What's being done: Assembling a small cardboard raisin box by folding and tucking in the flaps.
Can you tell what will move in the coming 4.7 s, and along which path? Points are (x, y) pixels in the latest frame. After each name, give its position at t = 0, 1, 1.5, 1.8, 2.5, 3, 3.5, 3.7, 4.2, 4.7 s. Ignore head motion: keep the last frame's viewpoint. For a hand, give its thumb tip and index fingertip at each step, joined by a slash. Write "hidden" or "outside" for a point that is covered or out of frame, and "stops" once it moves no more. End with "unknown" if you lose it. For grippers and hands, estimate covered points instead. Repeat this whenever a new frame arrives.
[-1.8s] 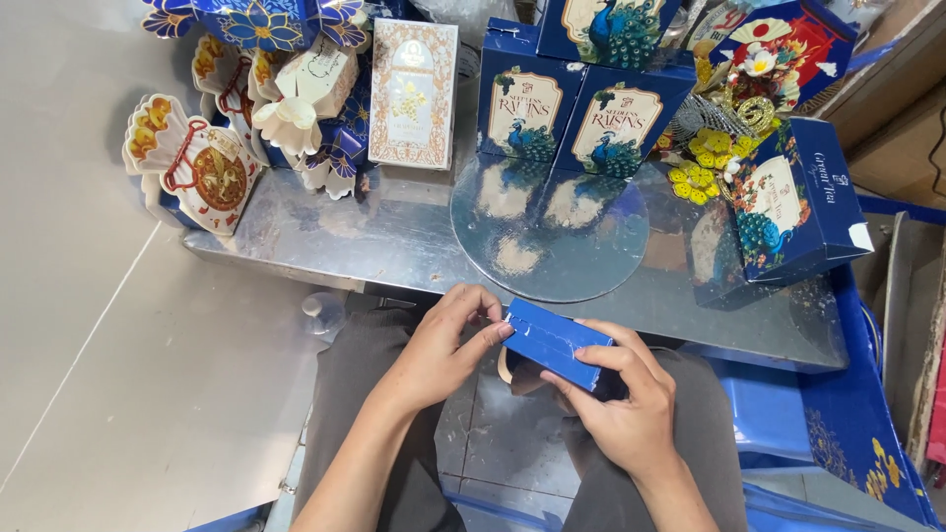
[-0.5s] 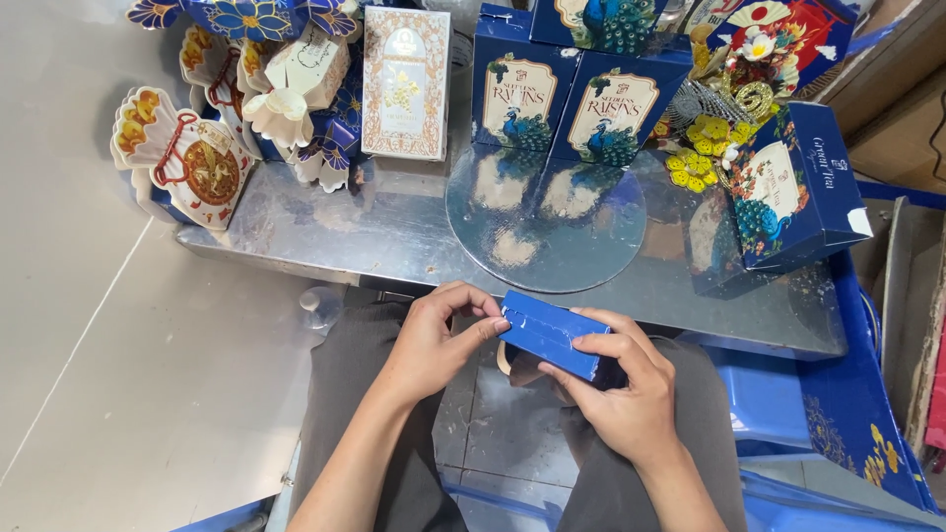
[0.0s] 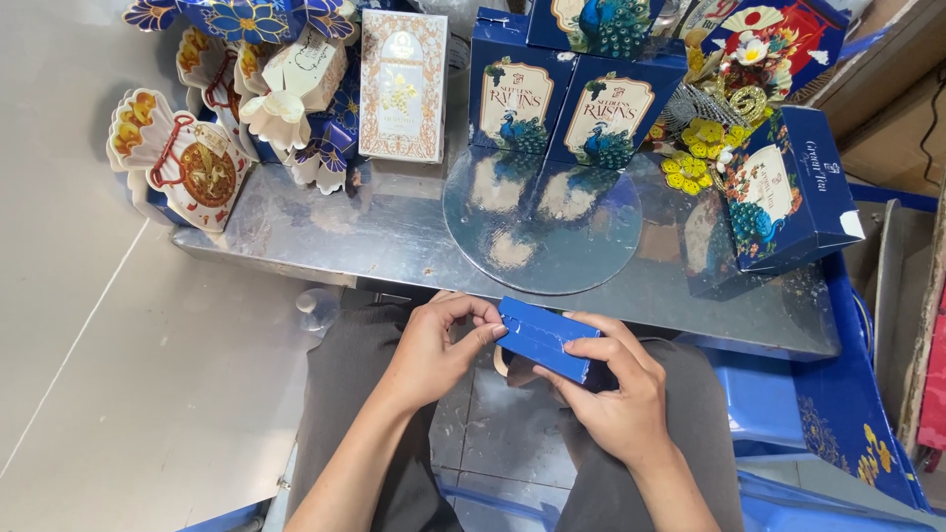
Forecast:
left hand: (502, 323)/(498, 330) (502, 320)/(500, 312) (504, 323)/(504, 328) (504, 313)/(506, 306) (493, 343)/(487, 353) (501, 337)/(511, 327) (502, 324)/(507, 342) (503, 332)/(513, 334) (495, 343)/(473, 368) (499, 334)/(514, 334)
right hand: (536, 371)/(567, 347) (535, 369)/(563, 344) (536, 372)/(563, 350) (546, 360)/(580, 339) (546, 379)/(564, 351) (552, 373)/(579, 346) (560, 373)/(591, 345) (554, 379)/(579, 352) (545, 385)/(550, 361) (554, 384)/(577, 356)

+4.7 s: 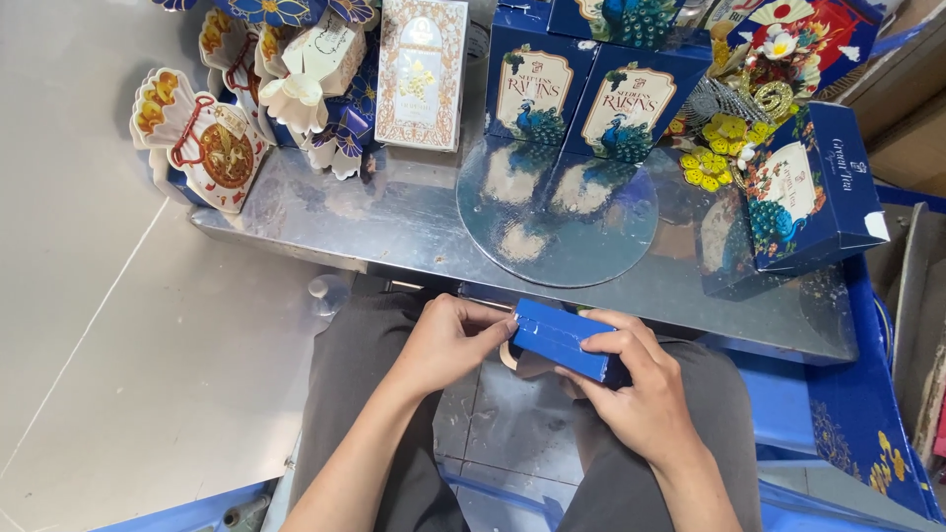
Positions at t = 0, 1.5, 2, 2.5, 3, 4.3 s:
blue raisin box with grape design: (566, 343) (591, 331) (586, 334) (576, 384) (581, 380) (583, 349)
left hand: (508, 322)/(524, 323) (488, 313)/(513, 317) (541, 336)/(539, 271) (540, 305)/(552, 301) (517, 293)/(535, 285) (540, 309)/(547, 304)
right hand: (561, 375)/(586, 348) (589, 355)/(632, 329) (585, 351)/(610, 325) (595, 325)/(602, 309) (618, 307)/(615, 303) (597, 320)/(614, 303)

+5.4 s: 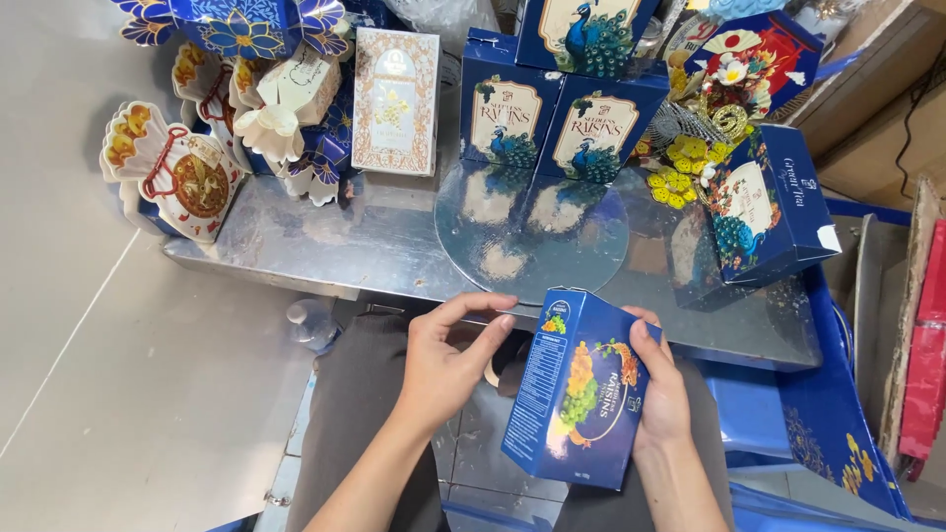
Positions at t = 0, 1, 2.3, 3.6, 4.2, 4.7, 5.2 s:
blue raisin box with grape design: (576, 390) (586, 362) (543, 381) (495, 342) (502, 352) (499, 343) (498, 330)
left hand: (507, 316)/(514, 308) (460, 286)/(460, 337) (559, 356)/(531, 295) (479, 293)/(458, 269) (460, 284)/(466, 275) (448, 278)/(459, 275) (460, 294)/(451, 271)
right hand: (632, 326)/(626, 320) (639, 309)/(640, 311) (595, 328)/(575, 302) (597, 329)/(596, 320) (530, 373)/(536, 340) (570, 346)/(570, 322) (529, 358)/(524, 341)

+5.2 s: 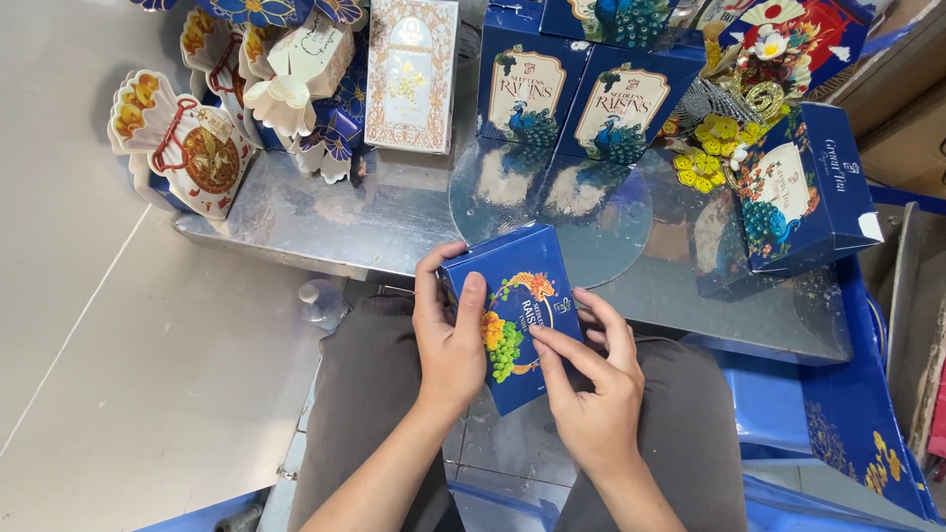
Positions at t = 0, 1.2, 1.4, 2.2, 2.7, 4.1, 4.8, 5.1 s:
blue raisin box with grape design: (513, 316) (504, 315) (502, 316) (509, 320) (515, 325) (526, 327) (523, 324) (531, 328)
left hand: (474, 278)/(465, 253) (460, 289)/(446, 267) (457, 290)/(445, 272) (466, 281)/(456, 266) (485, 273)/(476, 261) (515, 273)/(499, 257) (516, 270)/(491, 248) (536, 282)/(510, 254)
right hand: (544, 346)/(539, 328) (520, 346)/(520, 331) (518, 343)/(518, 332) (526, 347)/(526, 335) (543, 348)/(543, 326) (544, 352)/(546, 352) (539, 345)/(549, 333) (545, 351)/(548, 335)

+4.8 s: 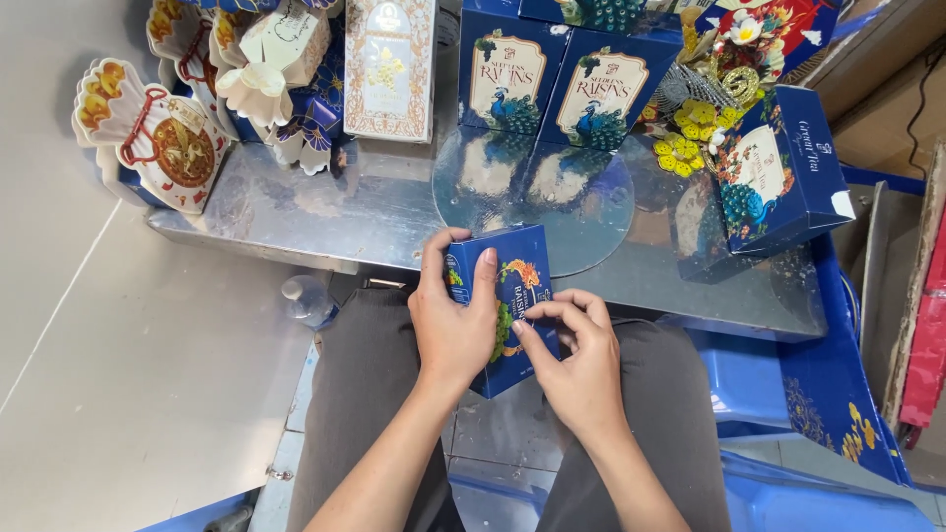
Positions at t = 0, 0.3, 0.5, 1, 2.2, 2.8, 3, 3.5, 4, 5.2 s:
blue raisin box with grape design: (503, 307) (511, 312) (515, 309) (519, 322) (522, 332) (550, 323) (546, 329) (561, 326) stops
left hand: (493, 253)/(468, 232) (514, 264)/(487, 238) (512, 264)/(485, 235) (484, 249)/(484, 239) (491, 256)/(495, 247) (550, 291)/(507, 223) (551, 288)/(516, 235) (544, 304)/(526, 228) (557, 309)/(524, 230) (546, 324)/(523, 235)
right hand: (519, 328)/(528, 317) (526, 335)/(529, 319) (559, 334)/(558, 321) (524, 344)/(524, 324) (519, 339)/(573, 277) (583, 285)/(616, 244) (585, 294)/(613, 252) (603, 292)/(625, 254) (594, 290)/(621, 250) (593, 296)/(625, 251)

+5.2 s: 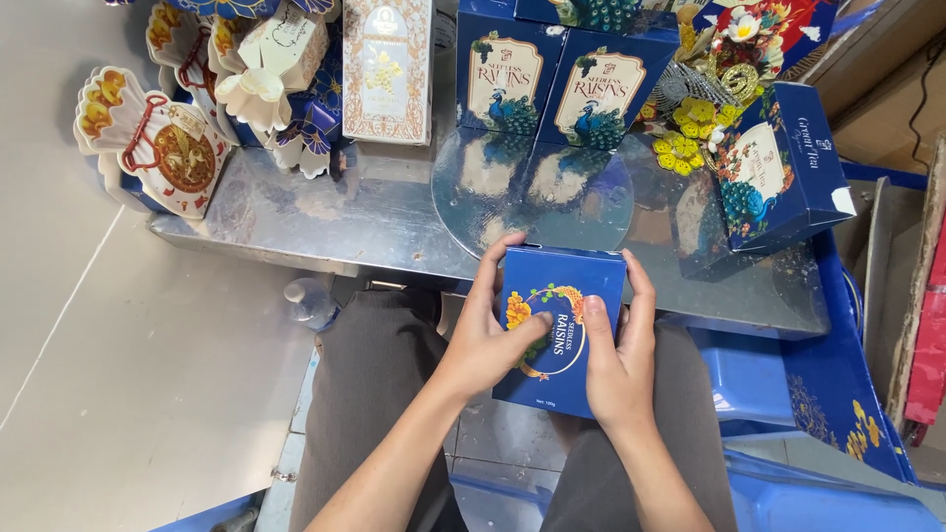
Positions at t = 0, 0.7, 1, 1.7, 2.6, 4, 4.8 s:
blue raisin box with grape design: (560, 330) (556, 332) (551, 331) (547, 329) (550, 331) (551, 321) (584, 313)
left hand: (547, 323)/(524, 235) (561, 317)/(521, 234) (547, 323)/(521, 239) (540, 329)/(516, 240) (533, 325)/(518, 244) (437, 262)/(454, 293) (557, 332)/(560, 314)
right hand: (594, 294)/(625, 249) (589, 296)/(622, 250) (585, 298)/(619, 251) (585, 306)/(619, 254) (587, 300)/(620, 254) (584, 292)/(626, 253) (617, 283)/(655, 251)

